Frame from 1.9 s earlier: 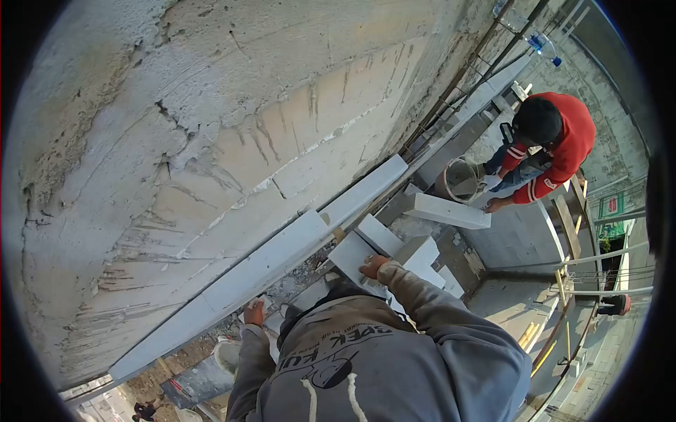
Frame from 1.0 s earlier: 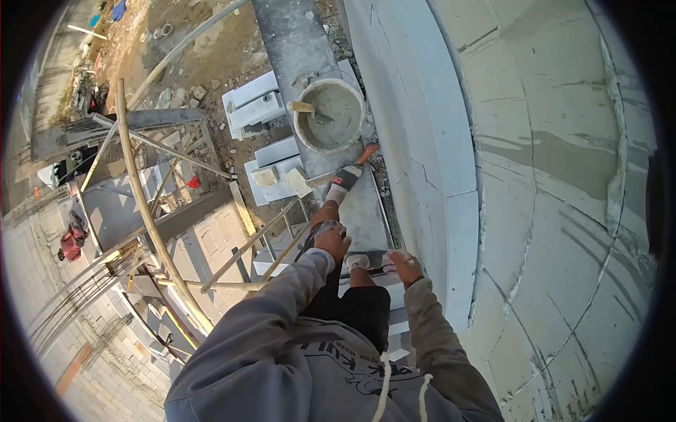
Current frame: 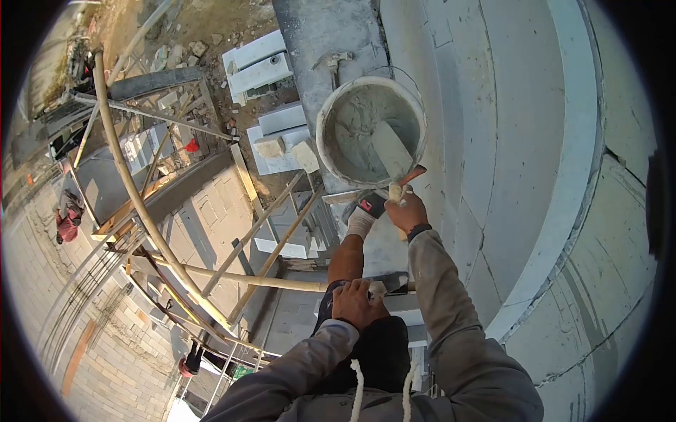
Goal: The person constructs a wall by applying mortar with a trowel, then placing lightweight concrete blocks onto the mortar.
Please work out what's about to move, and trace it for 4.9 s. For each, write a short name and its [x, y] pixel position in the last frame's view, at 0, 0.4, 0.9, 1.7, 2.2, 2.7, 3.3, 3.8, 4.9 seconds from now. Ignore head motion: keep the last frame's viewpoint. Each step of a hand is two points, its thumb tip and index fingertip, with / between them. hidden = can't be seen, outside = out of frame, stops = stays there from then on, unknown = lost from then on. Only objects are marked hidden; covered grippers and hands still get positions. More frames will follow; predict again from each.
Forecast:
mortar trowel with wooden handle: [393, 160] [364, 136] [374, 159] [389, 169] [415, 228] [428, 387] [426, 373] [432, 356] [430, 354]
left hand: [380, 296]/[368, 281] [375, 299]/[365, 283] [374, 305]/[363, 289] [375, 305]/[366, 285] [345, 292]/[342, 278] [469, 385]/[480, 374] [464, 371]/[467, 366] [467, 360]/[465, 358] [467, 360]/[466, 358]
right hand: [385, 200]/[392, 198] [360, 169]/[365, 169] [378, 208]/[388, 199] [391, 215]/[393, 215] [410, 296]/[423, 273] [393, 406]/[394, 398] [422, 374]/[418, 371] [430, 357]/[427, 351] [426, 357]/[419, 351]

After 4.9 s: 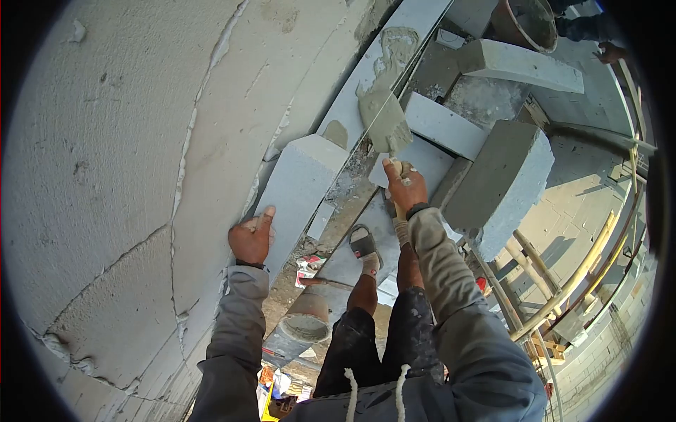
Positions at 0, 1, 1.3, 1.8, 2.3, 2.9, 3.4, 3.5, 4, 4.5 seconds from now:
mortar trowel with wooden handle: [387, 129] [372, 159] [407, 118] [439, 43] [378, 109] [354, 143] [348, 158] [350, 163] [378, 162] [390, 183]
right hand: [386, 159]/[393, 173] [372, 197]/[381, 186] [397, 169]/[410, 159] [459, 78]/[467, 66] [422, 139]/[420, 121] [399, 168]/[397, 155] [406, 174]/[393, 150] [409, 179]/[399, 157] [424, 183]/[419, 161] [429, 224]/[430, 208]

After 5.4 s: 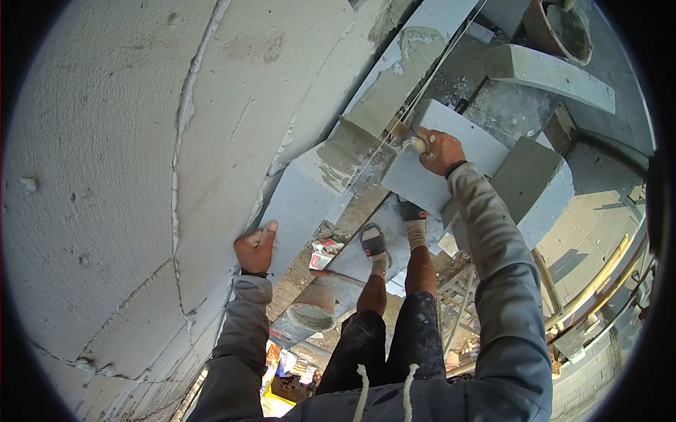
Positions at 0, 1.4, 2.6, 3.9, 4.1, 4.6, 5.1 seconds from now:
mortar trowel with wooden handle: [370, 139] [400, 110] [387, 169] [365, 211] [359, 277] [298, 321] [307, 335]
left hand: [273, 225]/[272, 243] [273, 223]/[273, 243] [274, 223]/[274, 241] [275, 223]/[273, 238] [266, 253]/[263, 254] [308, 337]/[313, 337] [312, 342]/[314, 348]
right hand: [424, 154]/[417, 132] [441, 143]/[446, 130] [416, 207]/[421, 198] [385, 250]/[393, 234] [375, 301]/[385, 283] [300, 353]/[309, 343] [366, 289]/[375, 277]

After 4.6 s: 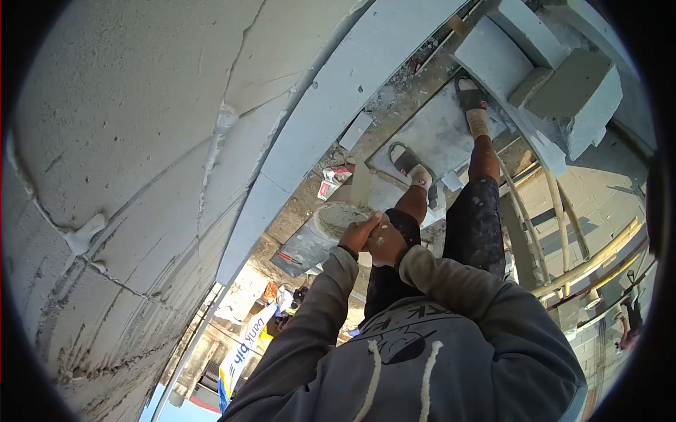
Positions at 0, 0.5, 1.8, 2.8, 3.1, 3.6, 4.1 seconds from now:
mortar trowel with wooden handle: [361, 192] [344, 238] hidden hidden hidden hidden hidden
lightweight concrete block with chipped corner: [576, 97] [576, 97] [571, 100] [518, 121] [520, 110] [520, 106] [576, 42]
left hand: [373, 216]/[371, 223] [351, 247]/[352, 256] [480, 115]/[471, 117] [500, 102]/[492, 119] [492, 87]/[488, 112] [481, 86]/[479, 117] [510, 10]/[524, 42]
right hand: [362, 239]/[370, 228] [446, 156]/[451, 148] [589, 90]/[615, 119] [554, 114]/[563, 143] [578, 138]/[600, 113] [569, 116]/[552, 71] unknown

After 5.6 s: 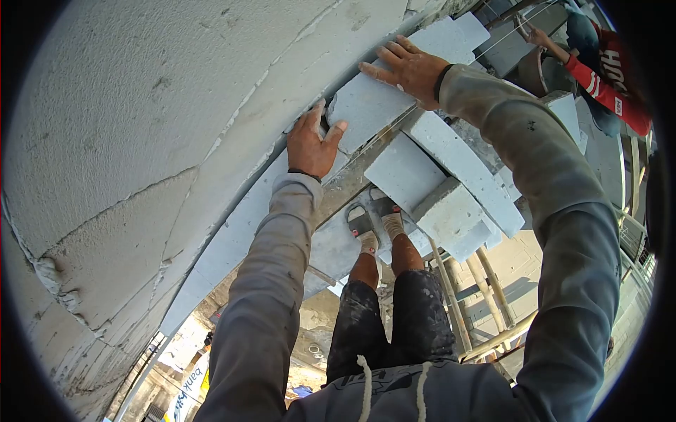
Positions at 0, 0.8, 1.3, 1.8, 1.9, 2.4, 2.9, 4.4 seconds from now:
right hand: [425, 94]/[364, 66] [425, 100]/[364, 69] [451, 73]/[449, 29] [474, 71]/[468, 70] [472, 62]/[460, 64] [466, 60]/[452, 61] stops

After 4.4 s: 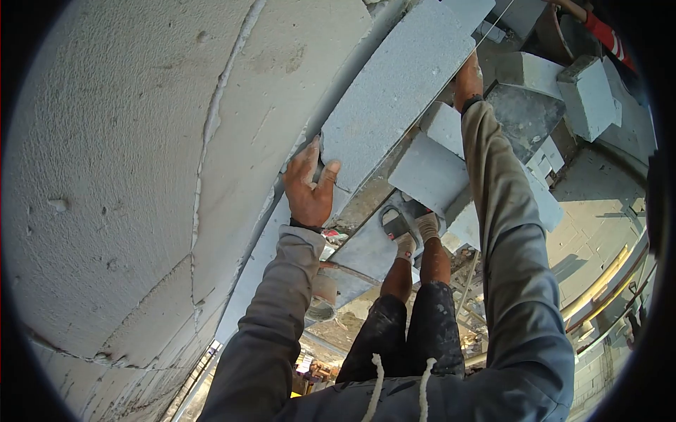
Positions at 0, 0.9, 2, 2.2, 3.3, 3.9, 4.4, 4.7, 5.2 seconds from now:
lightweight concrete block with chipped corner: [393, 95] [397, 93] [397, 89] [395, 92] [374, 123] [385, 108] [397, 99] stops
left hand: [338, 163]/[317, 141] [340, 167]/[317, 142] [338, 166]/[319, 146] [337, 167]/[317, 149] [342, 164]/[318, 144] [341, 136]/[315, 119] [351, 145]/[315, 120] [354, 146]/[311, 120] [356, 151]/[322, 121]
right hand: [470, 49]/[456, 41] [474, 48]/[460, 44] [476, 45]/[462, 44] [473, 47]/[461, 47] [506, 240]/[500, 233] [424, 287]/[422, 289] [399, 285]/[395, 287] [420, 282]/[415, 286] [438, 280]/[435, 280]

